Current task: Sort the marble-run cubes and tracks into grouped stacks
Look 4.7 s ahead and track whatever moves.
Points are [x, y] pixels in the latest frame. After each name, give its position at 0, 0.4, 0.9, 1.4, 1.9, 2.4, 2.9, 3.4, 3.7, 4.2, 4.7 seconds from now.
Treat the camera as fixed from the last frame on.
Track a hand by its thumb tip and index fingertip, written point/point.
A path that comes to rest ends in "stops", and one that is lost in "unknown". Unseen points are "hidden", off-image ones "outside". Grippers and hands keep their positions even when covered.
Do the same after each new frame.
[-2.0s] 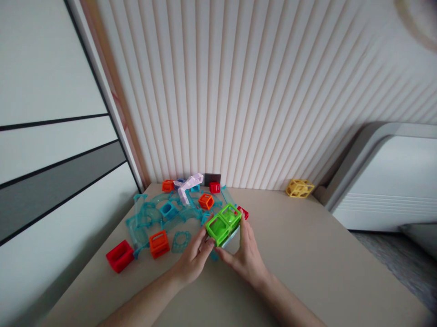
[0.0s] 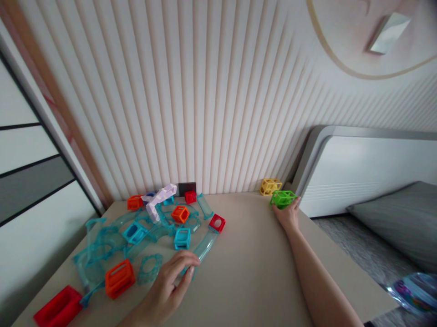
red cube: [217, 223] [217, 223] [217, 223] [217, 223] [215, 224] [216, 223] [217, 225] [225, 218] [225, 215] [193, 253] [192, 257]
left hand: [192, 270]/[200, 269] [193, 270]/[200, 271] [191, 269]/[198, 270] [187, 265]/[197, 263] [189, 264]/[198, 245] [189, 264]/[197, 250] [188, 265]/[197, 252] [186, 267]/[198, 253] [185, 264]/[197, 245] [189, 265]/[192, 239] [188, 265]/[192, 253]
right hand: [271, 204]/[299, 197] [271, 204]/[298, 197] [270, 204]/[299, 197] [256, 206]/[260, 196] [214, 229]/[218, 212] [215, 229]/[217, 216] [220, 219]/[217, 217] [224, 220]/[225, 212] [224, 220]/[229, 206] [205, 263]/[203, 231] [206, 261]/[196, 242]

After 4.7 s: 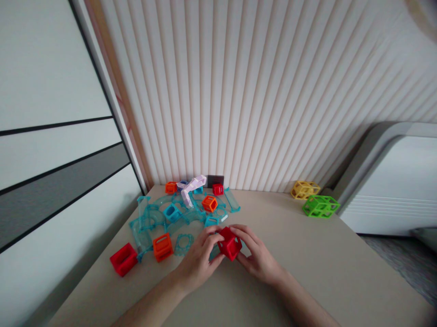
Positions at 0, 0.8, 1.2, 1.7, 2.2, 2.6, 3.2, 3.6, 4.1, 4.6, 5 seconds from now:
red cube: [229, 243] [219, 234] [218, 235] [218, 236] [218, 237] [217, 237] [218, 237] [218, 237] [216, 239] [218, 252] [219, 243]
red cube: [218, 189] [218, 189] [217, 189] [223, 188] [226, 187] [228, 187] [230, 185] [230, 185] [233, 192] [229, 233] [223, 223]
left hand: [219, 251]/[224, 240] [217, 239]/[215, 226] [215, 241]/[213, 227] [216, 242]/[216, 227] [217, 242]/[216, 227] [217, 242]/[216, 227] [217, 241]/[216, 226] [217, 241]/[216, 226] [214, 237]/[213, 221] [210, 238]/[218, 221] [216, 240]/[217, 216]
right hand: [236, 251]/[229, 231] [239, 210]/[234, 204] [219, 190]/[217, 187] [226, 191]/[225, 190] unknown

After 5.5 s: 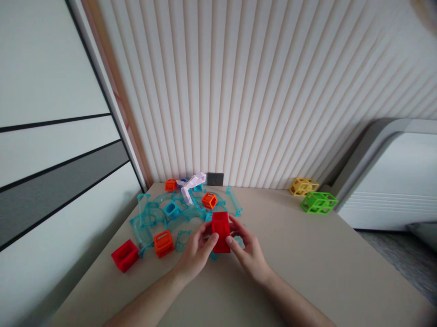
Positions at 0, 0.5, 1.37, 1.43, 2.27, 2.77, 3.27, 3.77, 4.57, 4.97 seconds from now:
left hand: [217, 232]/[220, 221] [219, 234]/[220, 222] [217, 233]/[221, 220] [218, 234]/[220, 219] [216, 232]/[215, 231] [215, 233]/[218, 228] [213, 226]/[224, 226] [213, 228]/[223, 235] [213, 230]/[220, 251] [212, 233]/[219, 251]
right hand: [228, 237]/[227, 217] [229, 235]/[224, 223] [230, 231]/[223, 225] [232, 229]/[223, 226] [234, 228]/[223, 239] [235, 233]/[224, 231] [235, 228]/[228, 231] [232, 235]/[226, 243] [229, 239]/[220, 240] [229, 241]/[221, 242]

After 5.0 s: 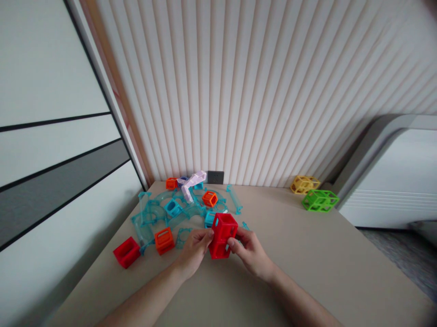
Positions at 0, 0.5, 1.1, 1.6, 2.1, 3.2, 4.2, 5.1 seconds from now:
red cube: [220, 248] [220, 239] [222, 239] [223, 241] [224, 249] [220, 254] [249, 227] [233, 248]
red cube: [225, 225] [223, 219] [223, 219] [225, 221] [223, 229] [217, 238] [248, 209] [223, 231]
red cube: [127, 253] [127, 253] [127, 253] [127, 253] [127, 252] [125, 250] [219, 202] [212, 214]
left hand: [212, 230]/[219, 248] [216, 229]/[220, 219] [218, 228]/[220, 220] [218, 233]/[222, 224] [137, 250]/[132, 231] [132, 247]/[133, 231] [219, 206]/[214, 194] [211, 214]/[210, 198]
right hand: [229, 238]/[221, 239] [227, 234]/[220, 226] [229, 231]/[221, 224] [231, 236]/[225, 225] [230, 246]/[225, 235] [227, 257]/[223, 238] [256, 218]/[249, 212] [233, 231]/[225, 230]

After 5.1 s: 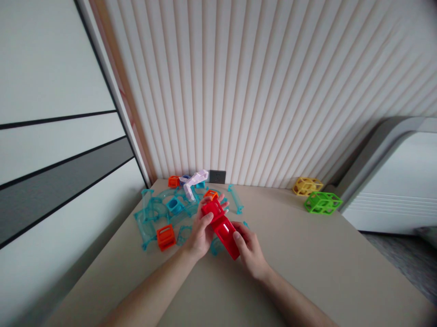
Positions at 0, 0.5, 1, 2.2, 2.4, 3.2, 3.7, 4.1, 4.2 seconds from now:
red cube: [233, 247] [236, 234] [236, 245] [235, 245] [235, 245] [234, 246] [237, 240] [237, 230] [242, 226]
red cube: [224, 230] [232, 218] [237, 229] [236, 228] [236, 228] [235, 230] [238, 226] [237, 220] [242, 216]
red cube: [213, 213] [227, 201] [236, 210] [236, 210] [237, 210] [236, 212] [240, 209] [236, 206] [239, 203]
left hand: [212, 212]/[212, 197] [225, 214]/[225, 202] [231, 221]/[233, 210] [231, 221]/[232, 209] [231, 221]/[232, 209] [228, 218]/[227, 219] [233, 223]/[234, 214] [229, 220]/[228, 213] [226, 218]/[226, 209]
right hand: [234, 230]/[225, 228] [241, 222]/[234, 218] [244, 221]/[238, 214] [239, 223]/[234, 215] [240, 222]/[234, 214] [242, 225]/[231, 221] [246, 220]/[237, 213] [230, 234]/[237, 209] [235, 226]/[243, 206]

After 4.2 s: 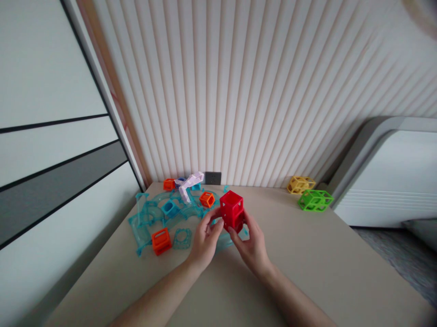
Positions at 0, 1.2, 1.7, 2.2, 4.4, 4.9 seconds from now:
red cube: [234, 225] [276, 188] [276, 184] [278, 187] stops
red cube: [234, 216] [279, 182] stops
red cube: [231, 203] [282, 176] stops
blue cube: hidden [208, 220] [208, 220] [208, 220] [220, 225] [219, 225]
left hand: [221, 219]/[221, 210] [234, 247]/[243, 247] [240, 256]/[248, 255] [239, 258]/[250, 258] unknown
right hand: [231, 227]/[238, 206] [274, 187]/[283, 183] [272, 185]/[283, 181] unknown

